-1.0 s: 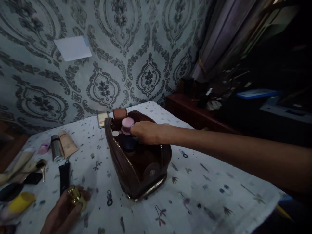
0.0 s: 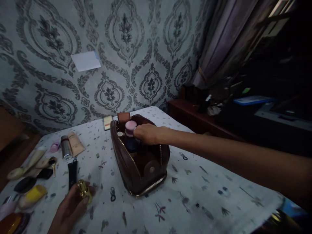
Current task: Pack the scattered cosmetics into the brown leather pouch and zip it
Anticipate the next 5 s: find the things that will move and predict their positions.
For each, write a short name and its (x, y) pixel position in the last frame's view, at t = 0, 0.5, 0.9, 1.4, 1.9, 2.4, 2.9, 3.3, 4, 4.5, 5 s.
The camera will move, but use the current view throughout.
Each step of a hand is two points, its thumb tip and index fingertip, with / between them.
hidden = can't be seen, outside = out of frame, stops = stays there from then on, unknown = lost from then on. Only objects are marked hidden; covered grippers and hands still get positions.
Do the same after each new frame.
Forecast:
shiny gold bottle: (84, 191) (84, 191) (85, 193) (84, 193) (79, 195) (94, 196) (96, 193) (92, 194) hidden hidden hidden
slim beige makeup tube: (120, 136) (120, 136) (120, 136) (120, 136) (120, 136) (120, 134) (140, 129) (148, 135) (149, 134) (156, 130) (152, 132)
left hand: (89, 193)/(89, 184) (86, 195)/(88, 185) (87, 200)/(88, 188) (86, 198)/(88, 187) (83, 197)/(85, 186) (99, 201)/(99, 188) (101, 195)/(98, 186) (97, 196)/(97, 187) unknown
right hand: (142, 139)/(138, 140) (144, 119)/(145, 119) (148, 125)/(147, 123) (143, 127)/(146, 125) (141, 129)/(141, 131) (123, 136)/(121, 137) (140, 117)/(144, 118) (148, 130)/(150, 130) (150, 133)/(152, 135) (152, 130)/(158, 131) (151, 131)/(155, 132)

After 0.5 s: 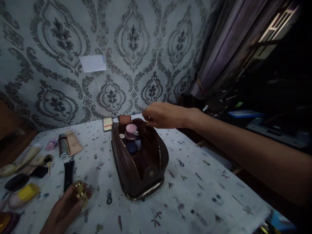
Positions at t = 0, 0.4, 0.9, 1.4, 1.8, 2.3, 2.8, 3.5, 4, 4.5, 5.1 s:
shiny gold bottle: (81, 192) (81, 193) (81, 194) (77, 195) (92, 196) (93, 194) (90, 195) hidden hidden hidden (154, 157)
slim beige makeup tube: (122, 137) (122, 137) (122, 137) (122, 137) (122, 136) (143, 132) (149, 139) (150, 138) (158, 134) (154, 136) (153, 135)
left hand: (84, 196)/(85, 186) (83, 201)/(84, 188) (83, 198)/(84, 187) (81, 197)/(82, 186) (98, 201)/(97, 189) (99, 196)/(96, 187) (96, 197)/(94, 188) unknown
right hand: (147, 123)/(147, 123) (149, 130)/(148, 127) (144, 131)/(147, 129) (143, 133)/(142, 135) (124, 138)/(123, 139) (144, 121)/(147, 122) (150, 134)/(151, 135) (151, 137)/(153, 139) (153, 134)/(159, 136) (153, 135)/(156, 137) (154, 135)/(155, 139)

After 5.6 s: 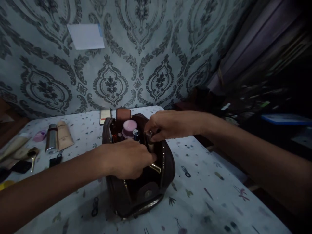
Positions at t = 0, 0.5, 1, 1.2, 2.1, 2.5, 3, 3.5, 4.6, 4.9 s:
shiny gold bottle: (155, 167) (155, 160) (156, 157) (142, 126) (135, 155) (153, 136) (119, 142) (111, 153) (123, 130) (127, 128)
brown leather pouch: (139, 170) (139, 170) (139, 170) (139, 170) (139, 170) (138, 170) (131, 171) (131, 171) stops
left hand: (138, 165)/(146, 165) (140, 159)/(147, 161) (140, 153)/(144, 160) (142, 134)/(144, 135) (117, 174)/(122, 139) (103, 189)/(128, 185) (98, 188)/(119, 180) (100, 186)/(120, 180) (96, 195)/(119, 189) (96, 196)/(118, 188)
right hand: (153, 140)/(148, 141) (150, 129)/(149, 133) (150, 128)/(148, 132) (147, 122)/(145, 126) (128, 136)/(134, 135) (147, 135)/(151, 139) (121, 144)/(119, 145) (117, 157)/(112, 158) (124, 128)/(123, 126) (128, 127)/(126, 127)

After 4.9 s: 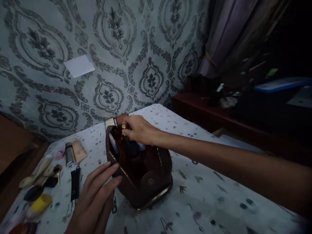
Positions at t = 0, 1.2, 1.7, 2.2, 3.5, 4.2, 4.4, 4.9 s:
shiny gold bottle: (125, 131) hidden hidden hidden hidden hidden hidden (118, 140)
left hand: (107, 188)/(122, 178) (109, 189)/(121, 178) (109, 192)/(122, 178) (110, 192)/(122, 177) (110, 190)/(124, 176) (110, 192)/(124, 179) (110, 194)/(123, 179) (109, 195)/(123, 180)
right hand: (125, 130)/(123, 131) (121, 142)/(116, 139) (112, 133)/(115, 132) unknown

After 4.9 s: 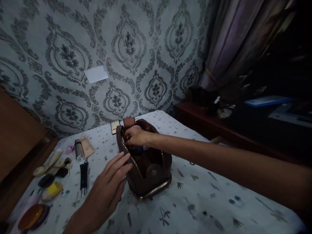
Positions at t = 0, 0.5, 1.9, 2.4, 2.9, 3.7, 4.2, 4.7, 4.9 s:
right hand: (125, 143)/(123, 141) (146, 128)/(143, 130) unknown

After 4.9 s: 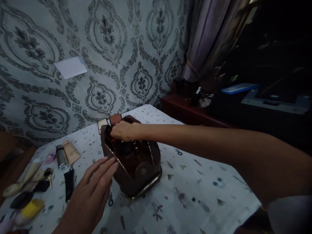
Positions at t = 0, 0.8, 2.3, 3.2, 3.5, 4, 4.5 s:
right hand: (118, 136)/(116, 138) (109, 135)/(108, 134) (115, 153)/(110, 151) (114, 149)/(109, 149) (111, 144)/(110, 144) (115, 149)/(110, 149) (116, 151)/(110, 152)

